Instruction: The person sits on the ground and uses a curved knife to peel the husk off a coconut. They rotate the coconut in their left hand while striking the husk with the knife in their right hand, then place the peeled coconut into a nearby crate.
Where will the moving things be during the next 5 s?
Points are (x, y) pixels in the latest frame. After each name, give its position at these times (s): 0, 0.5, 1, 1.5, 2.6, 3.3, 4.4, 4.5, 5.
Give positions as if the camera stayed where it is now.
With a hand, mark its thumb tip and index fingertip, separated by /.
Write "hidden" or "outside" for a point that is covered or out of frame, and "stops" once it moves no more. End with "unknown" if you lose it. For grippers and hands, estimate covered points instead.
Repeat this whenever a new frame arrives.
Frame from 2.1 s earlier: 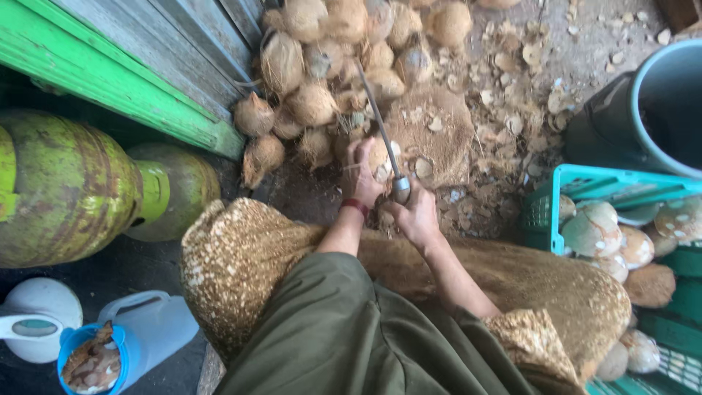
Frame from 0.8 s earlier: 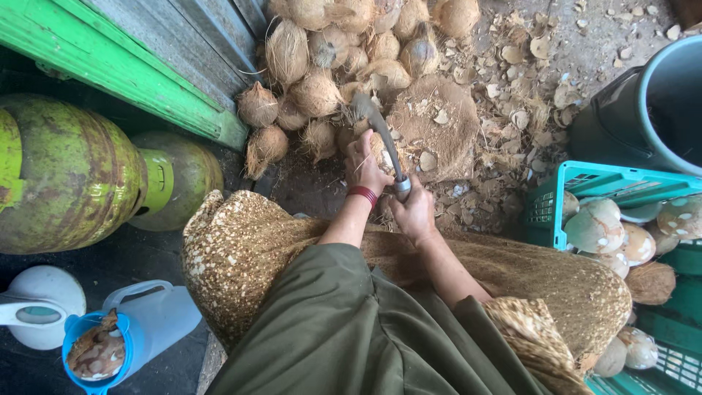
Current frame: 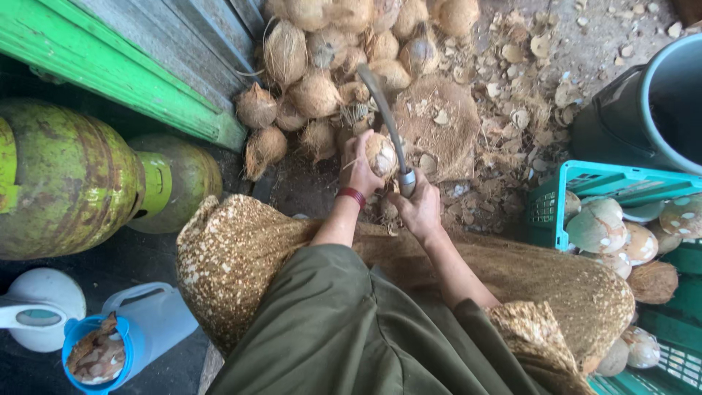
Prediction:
curved knife: (397, 146) (407, 162) (391, 156) (396, 158) (403, 166) (393, 156) (406, 153) (401, 138) (398, 141)
left hand: (388, 177)/(373, 125) (396, 182)/(362, 137) (391, 177)/(371, 135) (394, 180)/(363, 133) (386, 180)/(378, 130) (390, 176)/(372, 136) (392, 176)/(371, 128) (391, 181)/(370, 127) (390, 175)/(366, 131)
right hand: (395, 200)/(407, 188) (399, 213)/(407, 209) (394, 198)/(404, 187) (390, 198)/(402, 185) (402, 201)/(403, 191) (389, 205)/(396, 201) (396, 200)/(405, 194) (397, 201)/(407, 187) (393, 201)/(401, 194)

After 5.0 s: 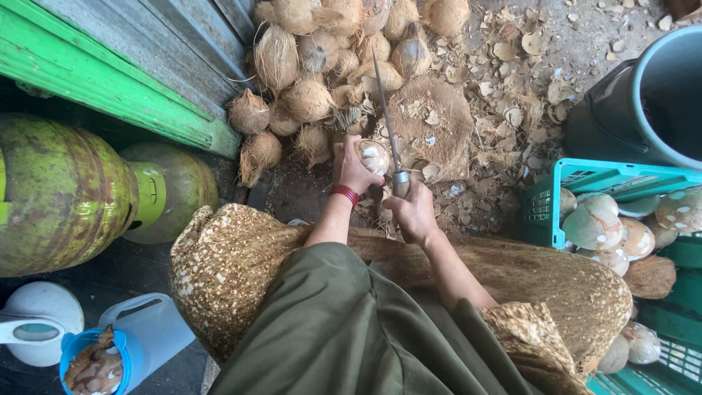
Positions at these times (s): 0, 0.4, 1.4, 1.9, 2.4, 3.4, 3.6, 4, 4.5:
curved knife: (393, 144) (395, 163) (403, 149) (389, 150) (406, 148) (400, 162) stops
left hand: (386, 178)/(360, 135) (385, 163)/(354, 132) (391, 174)/(361, 133) (383, 177)/(372, 134) (383, 183)/(370, 137) (378, 184)/(367, 130) (390, 183)/(368, 131) stops
right hand: (390, 204)/(398, 196) (388, 208)/(395, 205) (395, 193)/(408, 186) (394, 202)/(402, 187) (399, 194)/(407, 187) (393, 207)/(400, 206) (392, 211)/(400, 212) (393, 210)/(400, 206) (392, 209)/(400, 206)

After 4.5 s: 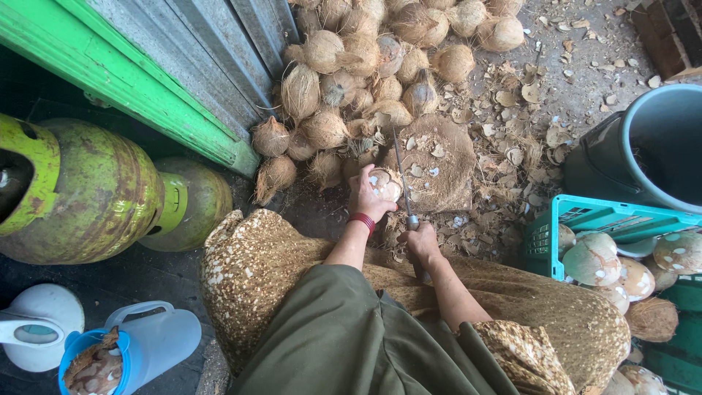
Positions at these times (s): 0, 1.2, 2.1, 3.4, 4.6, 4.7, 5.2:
left hand: (397, 206)/(372, 161) (397, 207)/(369, 163) (397, 204)/(368, 162) (384, 194)/(377, 157) (388, 204)/(378, 162) (385, 212)/(381, 167) (404, 207)/(385, 156)
right hand: (396, 235)/(404, 233) (397, 234)/(404, 232) (397, 233)/(404, 230) (402, 229)/(414, 219) (402, 227)/(410, 220) (396, 238)/(401, 236) (397, 237)/(399, 236)

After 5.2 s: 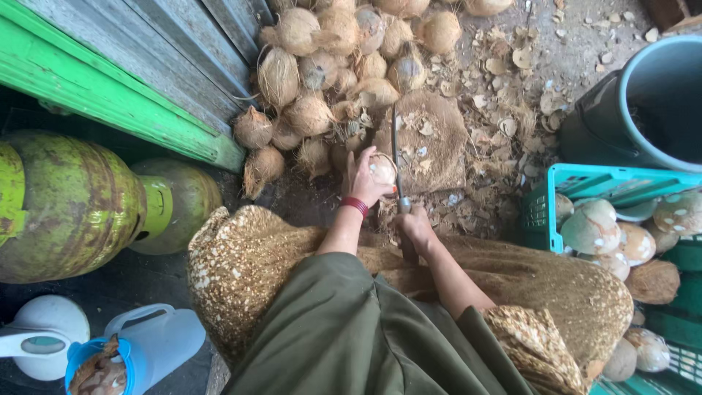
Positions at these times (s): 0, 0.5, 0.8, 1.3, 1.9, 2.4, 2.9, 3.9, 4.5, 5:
curved knife: (398, 179) (399, 177) (401, 157) (411, 165) (407, 178) (409, 168) (395, 165) (414, 165) (384, 160) (398, 156)
left hand: (398, 188)/(374, 137) (390, 187)/(362, 146) (388, 183)/(363, 144) (388, 186)/(362, 147) (380, 198)/(374, 148) (385, 192)/(375, 146) (383, 186)/(374, 145) (394, 186)/(368, 140) (389, 153)/(371, 133) (386, 188)/(374, 139)
right hand: (393, 219)/(395, 218) (391, 217)/(394, 216) (394, 205)/(404, 199) (395, 199)/(406, 196) (404, 218)/(409, 213) (396, 203)/(406, 198) (393, 209)/(400, 202) (397, 210)/(403, 207) (393, 217)/(400, 197) (395, 204)/(404, 194)

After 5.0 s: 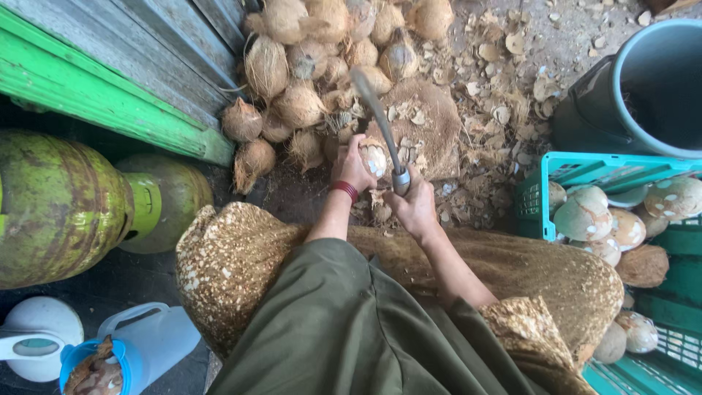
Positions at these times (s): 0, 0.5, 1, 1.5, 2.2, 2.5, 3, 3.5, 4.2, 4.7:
curved knife: (392, 148) (394, 168) (388, 167) (393, 166) (377, 159) (395, 138) (393, 163) (386, 159) stops
left hand: (380, 180)/(367, 130) (383, 181)/(349, 128) (372, 174)/(363, 132) (380, 183)/(362, 138) (379, 178)/(360, 140) (377, 179)/(366, 139) (384, 172)/(351, 133) (386, 183)/(362, 137) (378, 186)/(367, 143) (376, 174)/(353, 128)
right hand: (389, 196)/(398, 186) (390, 207)/(395, 201) (383, 198)/(388, 190) (388, 202)/(393, 201) (383, 209)/(391, 199) (390, 203)/(398, 194) (389, 208)/(394, 207) (387, 209)/(394, 205) (388, 207)/(393, 206) (386, 199)/(391, 188)

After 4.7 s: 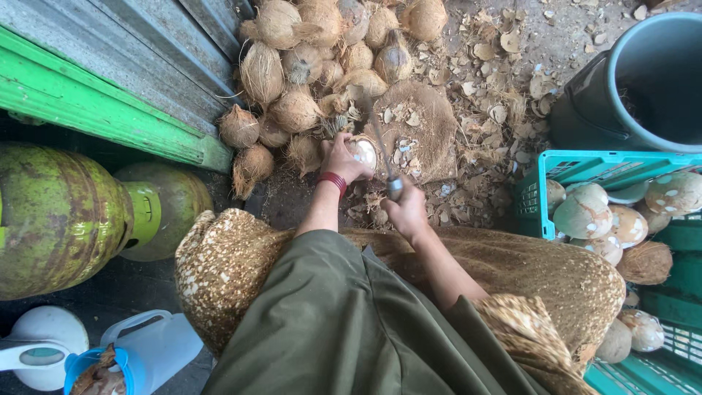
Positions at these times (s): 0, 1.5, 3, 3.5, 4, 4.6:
right hand: (385, 201)/(389, 190) (385, 212)/(390, 207) (391, 198)/(393, 183) (390, 209)/(393, 192) (391, 212)/(398, 206) (380, 206)/(385, 200)

